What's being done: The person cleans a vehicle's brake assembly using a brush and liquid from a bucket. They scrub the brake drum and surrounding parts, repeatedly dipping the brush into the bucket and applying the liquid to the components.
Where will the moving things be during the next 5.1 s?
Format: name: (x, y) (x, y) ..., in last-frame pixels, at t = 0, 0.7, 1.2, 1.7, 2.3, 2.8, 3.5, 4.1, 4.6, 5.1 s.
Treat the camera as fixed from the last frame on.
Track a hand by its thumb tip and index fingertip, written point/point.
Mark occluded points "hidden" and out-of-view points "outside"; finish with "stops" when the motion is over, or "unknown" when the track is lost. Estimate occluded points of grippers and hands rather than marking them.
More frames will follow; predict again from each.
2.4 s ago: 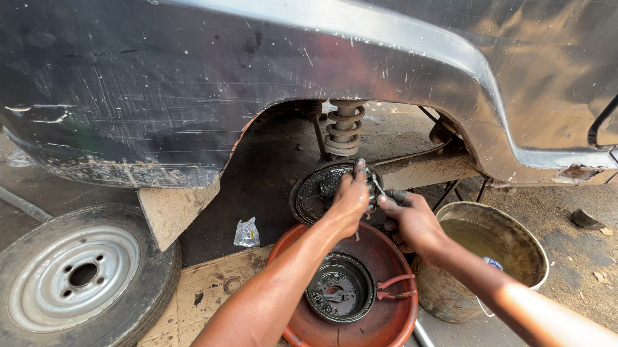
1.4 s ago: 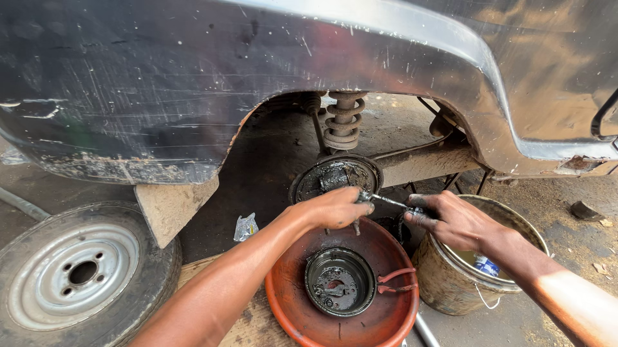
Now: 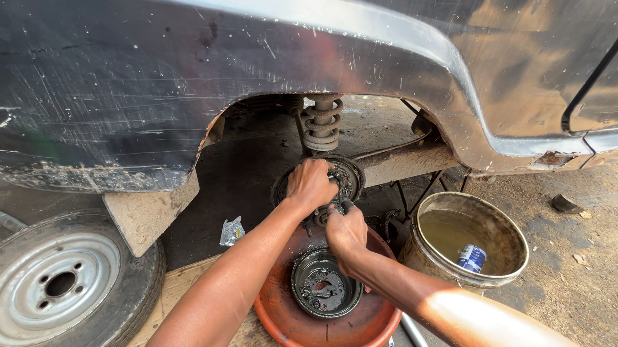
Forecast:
green-handled screwdriver: (340, 202) (352, 204) (363, 194) (362, 193) (386, 198) (395, 206) (411, 218) (377, 235) (338, 278) (338, 278)
small blue plastic bottle: (471, 259) (471, 259) (471, 259) (471, 259) (471, 259) (471, 259) (471, 259) (471, 259) (471, 259) (456, 238)
left hand: (324, 186)/(332, 168) (326, 183)/(326, 167) (324, 184)/(324, 179) (322, 186)/(321, 179) (329, 185)/(331, 177) (345, 184)/(354, 182) (379, 228)/(386, 214) (358, 239)/(369, 229) (338, 254)/(345, 247) (366, 250)/(375, 239)
right hand: (333, 207)/(345, 204) (345, 207)/(356, 202) (359, 197)/(377, 194) (353, 196)/(359, 193) (386, 208)/(394, 202) (399, 215)/(410, 211) (428, 229)/(432, 225) (385, 259)/(393, 250) (423, 223)/(436, 221) (440, 250)/(444, 247)

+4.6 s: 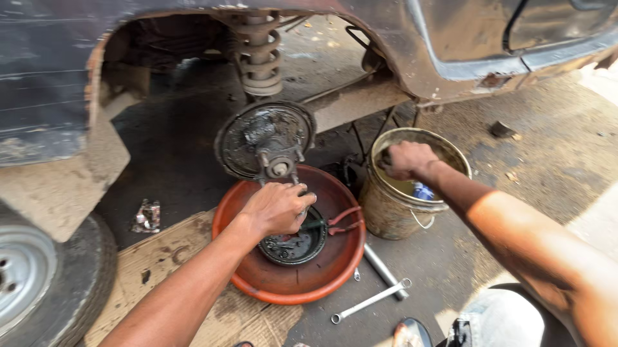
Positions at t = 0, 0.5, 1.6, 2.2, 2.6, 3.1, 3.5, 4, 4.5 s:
small blue plastic bottle: (423, 192) (417, 180) (403, 165) (411, 165) (320, 136) (276, 113) (247, 118) (313, 138) (415, 189)
left hand: (300, 210)/(307, 201) (329, 202)/(337, 190) (325, 202)/(333, 192) (290, 139)/(291, 123) (282, 152)/(291, 137) (239, 159)/(267, 136) (272, 149)/(284, 139) (248, 160)/(259, 130) (279, 163)/(270, 129)
right hand: (385, 169)/(398, 166) (403, 194)/(407, 191) (395, 185)/(392, 190) (393, 147)/(406, 141) (322, 149)/(330, 132) (302, 128)/(319, 120) (307, 139)/(304, 120) (313, 140)/(311, 100) (403, 169)/(409, 172)

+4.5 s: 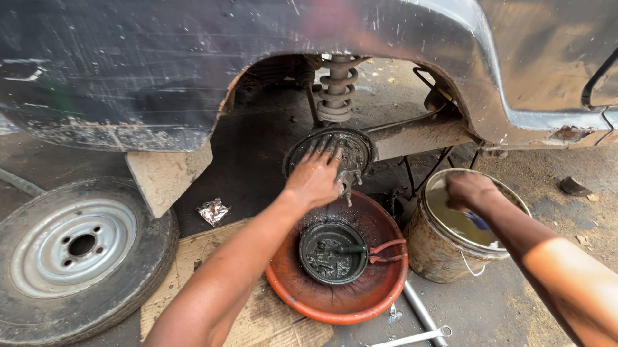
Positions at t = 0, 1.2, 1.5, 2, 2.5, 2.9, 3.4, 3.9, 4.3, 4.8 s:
small blue plastic bottle: (476, 219) (407, 180) (379, 159) (400, 167) (388, 154) (401, 207) (404, 233) (427, 222) (442, 219) (457, 217)
small metal brake piston: hidden hidden hidden hidden hidden (305, 196) (334, 228) (341, 235) (330, 228) hidden
left hand: (341, 178)/(336, 147) (348, 186)/(348, 154) (342, 179)/(342, 153) (360, 191)/(356, 160) (314, 189)/(304, 157) (309, 213)/(309, 203) (338, 221)/(341, 219) (344, 233)/(345, 234) (327, 229)/(333, 222) (322, 216)/(318, 221)
right hand: (457, 201)/(463, 204) (405, 153)/(407, 152) (356, 131)/(349, 127) (369, 152)/(360, 139) (360, 140)/(366, 133) (386, 190)/(398, 180) (370, 235)/(368, 215) (394, 216)/(399, 191) (455, 221)/(456, 225) (445, 206)/(465, 213)

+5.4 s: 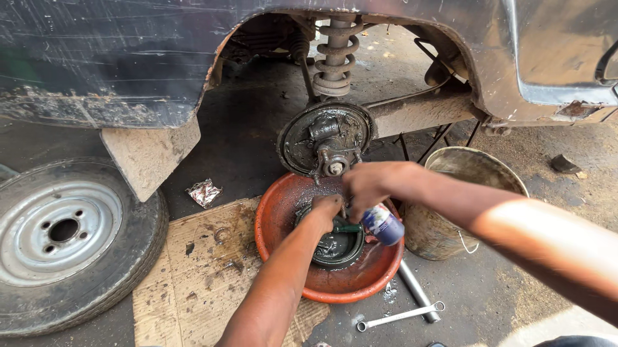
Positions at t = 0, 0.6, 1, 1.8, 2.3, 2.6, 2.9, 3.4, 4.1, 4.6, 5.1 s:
small blue plastic bottle: (381, 223) (376, 216) (411, 221) (371, 223) (336, 239) (326, 228) (328, 232) (327, 226) (321, 245) (333, 249) (333, 249)
left hand: (343, 203)/(342, 206) (339, 188)/(341, 193) (336, 201)/(334, 199) (328, 199)/(326, 198) (341, 225)/(333, 208) (340, 228)/(327, 208) (339, 229)/(330, 215) (340, 221)/(328, 208) (323, 222)/(313, 203) (307, 152)/(300, 147) (310, 139)/(302, 138)
right hand: (354, 222)/(359, 205) (345, 220)/(344, 205) (369, 220)/(380, 208) (374, 218)/(375, 211) (349, 219)/(343, 220) (344, 210)/(339, 210) (334, 213)/(331, 208) (339, 201)/(340, 204) (370, 200)/(373, 191) (366, 138)/(356, 127) (330, 143)/(330, 144)

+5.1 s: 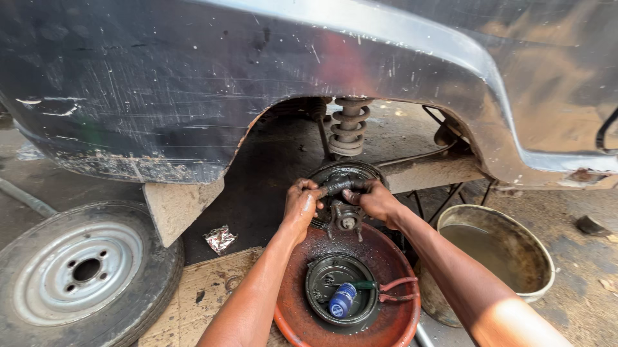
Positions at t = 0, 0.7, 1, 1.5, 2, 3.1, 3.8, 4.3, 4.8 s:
small metal brake piston: (320, 193) (323, 195) (318, 195) (322, 195) (313, 206) hidden hidden hidden hidden
left hand: (325, 191)/(317, 189) (325, 196)/(315, 195) (323, 196)/(315, 193) (328, 191)/(318, 189) (321, 210)/(320, 208) (338, 204)/(327, 218) (338, 207)/(326, 222) (339, 205)/(325, 220) (337, 203)/(326, 217)
right hand: (343, 195)/(343, 195) (346, 196)/(356, 192) (345, 195)/(355, 191) (345, 194)/(353, 190) (366, 198)/(358, 200) (364, 197)/(354, 222) (364, 199)/(354, 220) (366, 199)/(356, 219) (367, 197)/(357, 211)

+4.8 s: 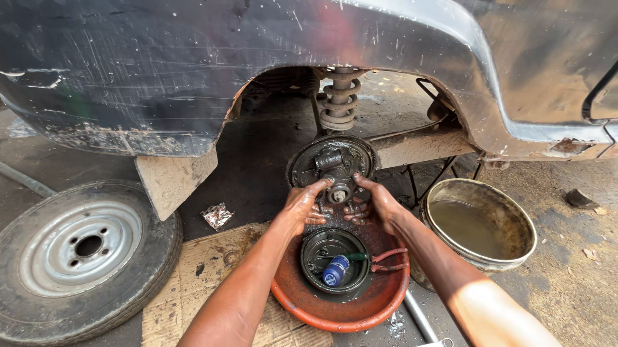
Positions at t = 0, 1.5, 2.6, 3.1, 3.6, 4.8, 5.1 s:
small blue plastic bottle: (335, 270) (334, 265) (330, 242) (365, 222) (463, 206) (365, 148) (361, 138)
small metal brake piston: hidden hidden (317, 239) (309, 227) (321, 223) hidden hidden
left hand: (329, 181)/(319, 195) (320, 258)/(318, 255) (319, 241)/(320, 238) (307, 233)/(312, 228) (317, 231)/(325, 222) (336, 176)/(346, 156) (328, 178)/(336, 150)
right hand: (358, 174)/(349, 190) (329, 248)/(346, 241) (338, 260)/(336, 236) (370, 237)/(368, 208) (459, 214)/(466, 213) (369, 168)/(374, 144) (361, 162)/(377, 145)

